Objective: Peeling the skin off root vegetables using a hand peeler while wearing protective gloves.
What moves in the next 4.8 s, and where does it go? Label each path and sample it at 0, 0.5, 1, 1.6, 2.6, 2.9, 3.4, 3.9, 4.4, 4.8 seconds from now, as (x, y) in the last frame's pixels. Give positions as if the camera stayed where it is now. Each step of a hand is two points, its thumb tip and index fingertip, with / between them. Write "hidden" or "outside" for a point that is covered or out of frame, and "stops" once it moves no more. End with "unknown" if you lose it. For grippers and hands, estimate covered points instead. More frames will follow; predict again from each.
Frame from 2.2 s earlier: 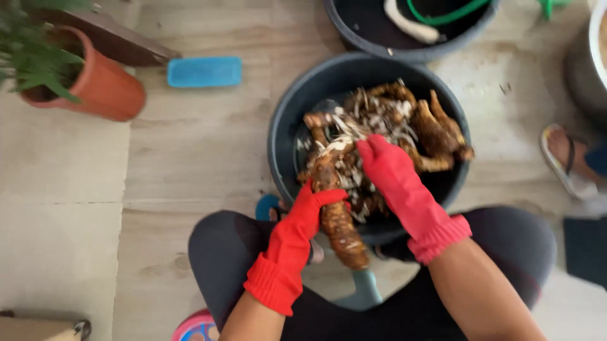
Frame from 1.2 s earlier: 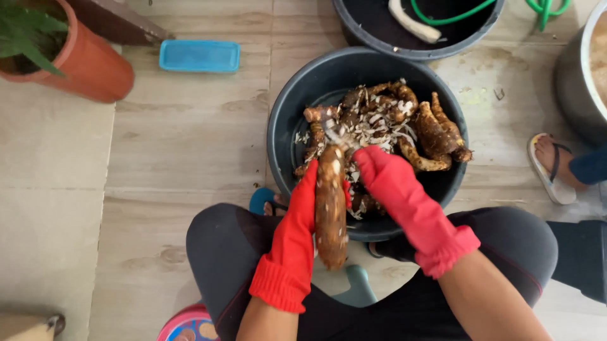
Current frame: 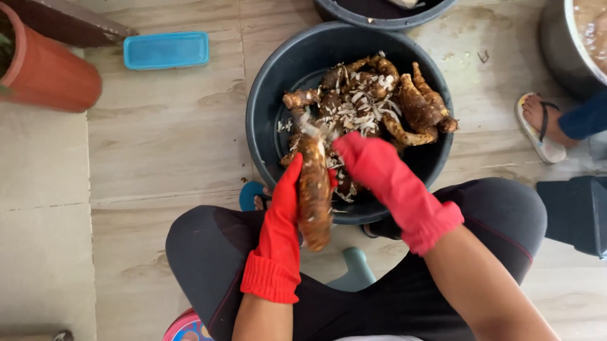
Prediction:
long curved root vegetable: (314, 185) (317, 181) (323, 177) (326, 172) (325, 173) (310, 166) (321, 172) (328, 166) (345, 189) (307, 159)
metal hand peeler: (318, 131) (319, 134) (319, 141) (325, 140) (330, 123) (308, 157) (312, 127) (333, 125) (344, 125) (302, 162)
left hand: (294, 157)/(320, 162) (302, 154)/(336, 171) (310, 156)/(335, 168) (330, 165)/(329, 148) (304, 155)/(336, 171) (301, 155)/(328, 159) (313, 158)/(332, 173) (324, 173)/(335, 159) (347, 198)/(356, 174) (294, 148)/(318, 150)
right hand: (332, 159)/(340, 156) (333, 157)/(339, 155) (336, 156)/(339, 158) (348, 149)/(348, 143) (344, 145)/(344, 134) (335, 162)/(334, 162) (338, 144)/(339, 146) (351, 137)/(355, 142) (360, 128)/(368, 141) (338, 162)/(333, 150)

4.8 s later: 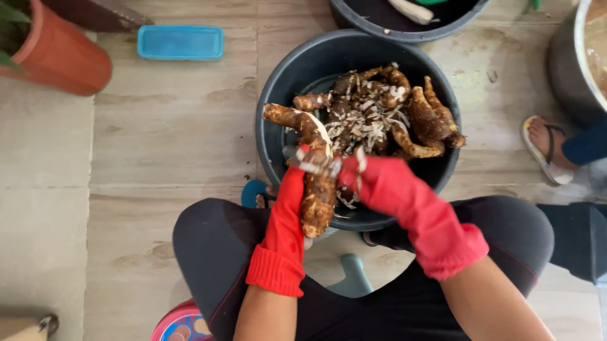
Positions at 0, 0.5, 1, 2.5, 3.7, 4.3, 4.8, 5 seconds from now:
long curved root vegetable: (320, 159) (317, 160) (321, 159) (315, 122) (314, 130) (333, 141) (327, 137) (307, 138)
metal hand peeler: (314, 162) (308, 170) (342, 138) (321, 122) (304, 149) (348, 106) (328, 123) (298, 162)
left hand: (308, 147)/(330, 152) (313, 155)/(341, 167) (322, 146)/(316, 133) (304, 109)/(333, 124) (294, 121)/(310, 83) (327, 132)/(324, 121) (298, 134)/(307, 133) (291, 153)/(295, 146)
right hand: (351, 165)/(346, 153) (336, 174)/(337, 166) (359, 154)/(364, 151) (338, 146)/(350, 150) (338, 163)/(342, 173) (360, 132)/(364, 134) (343, 148)/(344, 145) (330, 168)/(334, 164)

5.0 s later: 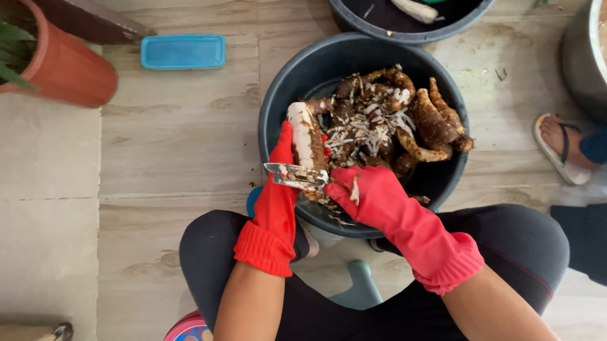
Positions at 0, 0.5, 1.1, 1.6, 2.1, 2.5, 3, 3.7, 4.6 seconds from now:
long curved root vegetable: (308, 147) (314, 150) (329, 156) (330, 158) (318, 153) (316, 152) (335, 157) (314, 137) (323, 193)
metal hand peeler: (298, 176) (309, 153) (337, 130) (331, 133) (341, 122) (310, 146) (363, 96) (373, 105) (323, 149)
left hand: (293, 162)/(296, 156) (299, 129)/(320, 138) (320, 137)/(323, 130) (341, 128)/(336, 122) (307, 150)/(307, 146) (310, 143)/(313, 137) (318, 143)/(324, 132) (283, 143)/(338, 142) (340, 205)/(334, 191)
right hand: (330, 181)/(335, 177) (332, 184)/(335, 177) (351, 154)/(360, 158) (348, 154)/(355, 159) (348, 138)/(346, 159) (334, 167)/(340, 164) (364, 128)/(367, 131) (382, 125)/(362, 138) (343, 170)/(350, 168)

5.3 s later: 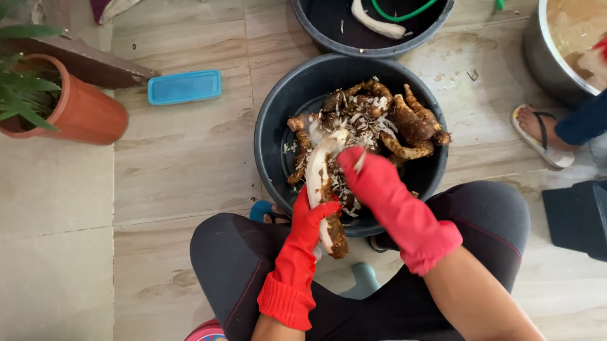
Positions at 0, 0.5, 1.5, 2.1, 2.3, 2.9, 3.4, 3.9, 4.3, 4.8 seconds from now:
long curved root vegetable: (320, 185) (318, 182) (293, 177) (303, 182) (310, 182) (320, 177) (301, 176) (308, 177) (318, 181) (317, 180)
metal hand peeler: (326, 138) (310, 147) (331, 134) (304, 185) (308, 177) (316, 168) (315, 180) (314, 175) (321, 162) (322, 153)
left hand: (336, 201)/(329, 187) (334, 205)/(318, 180) (293, 189)/(310, 183) (285, 168)/(322, 174) (293, 163)/(331, 180) (308, 182)/(312, 174) (309, 184)/(304, 172) (314, 190)/(308, 175) (332, 192)/(320, 175) (327, 189)/(322, 181)
right hand: (339, 160)/(344, 159) (335, 164)/(340, 161) (347, 150)/(343, 155) (327, 195)/(329, 189) (326, 191)/(329, 187) (331, 180)/(335, 181) (334, 193)/(343, 189) (331, 185)/(341, 182) (335, 180)/(345, 180) (334, 169)/(349, 174)

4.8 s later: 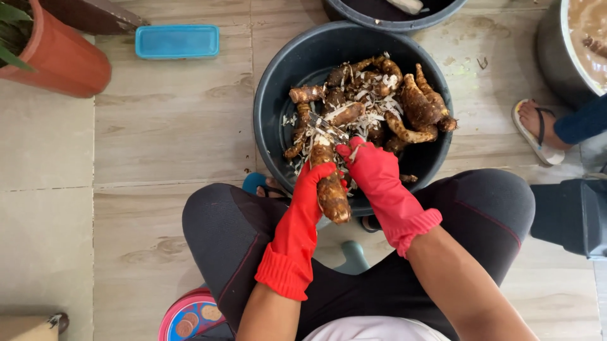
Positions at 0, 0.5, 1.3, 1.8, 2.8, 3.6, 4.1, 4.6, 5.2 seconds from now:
long curved root vegetable: (322, 156) (319, 154) (320, 160) (325, 161) (313, 151) (322, 157) (316, 154) (323, 160) (343, 164)
metal hand peeler: (328, 129) (335, 127) (330, 131) (356, 111) (335, 119) (362, 113) (363, 104) (361, 91) (344, 106)
left hand: (333, 166)/(326, 158) (323, 161)/(329, 169) (335, 165)/(319, 157) (352, 175)/(318, 152) (310, 162)/(326, 166) (314, 166)/(336, 172) (311, 166)/(334, 169) (318, 175)/(335, 179) (333, 187)/(350, 173)
right hand: (339, 146)/(353, 153) (344, 143)/(357, 150) (336, 147)/(349, 156) (365, 126)/(374, 131) (344, 141)/(351, 135) (362, 130)/(360, 140) (369, 121)/(365, 126) (366, 115)/(357, 131) (349, 160)/(339, 167)

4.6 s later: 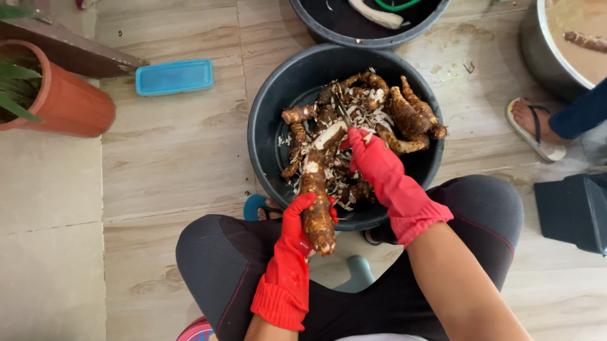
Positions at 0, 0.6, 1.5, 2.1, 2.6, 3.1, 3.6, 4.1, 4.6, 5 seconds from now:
long curved root vegetable: (314, 180) (331, 183) (314, 179) (310, 180) (313, 179) (296, 176) stops
metal hand peeler: (342, 112) (329, 126) (312, 144) (298, 166) (330, 132) (303, 164) (307, 158) (305, 157) (305, 161) (313, 158)
left hand: (310, 195)/(328, 197) (323, 206)/(339, 191) (331, 197)/(305, 166) (336, 197)/(299, 169) (338, 201)/(301, 170) (319, 177)/(286, 166) (324, 184)/(283, 165) (324, 180)/(286, 164) (303, 180)/(304, 173) (302, 183)/(308, 176)
right hand: (349, 134)/(343, 149) (339, 178)/(333, 184) (327, 163)/(338, 165) (319, 178)/(329, 178) (343, 156)/(350, 158) (324, 175)/(327, 183) (323, 175)/(331, 182) (319, 171)/(331, 177) (324, 176)/(327, 188) (324, 174)/(333, 182)

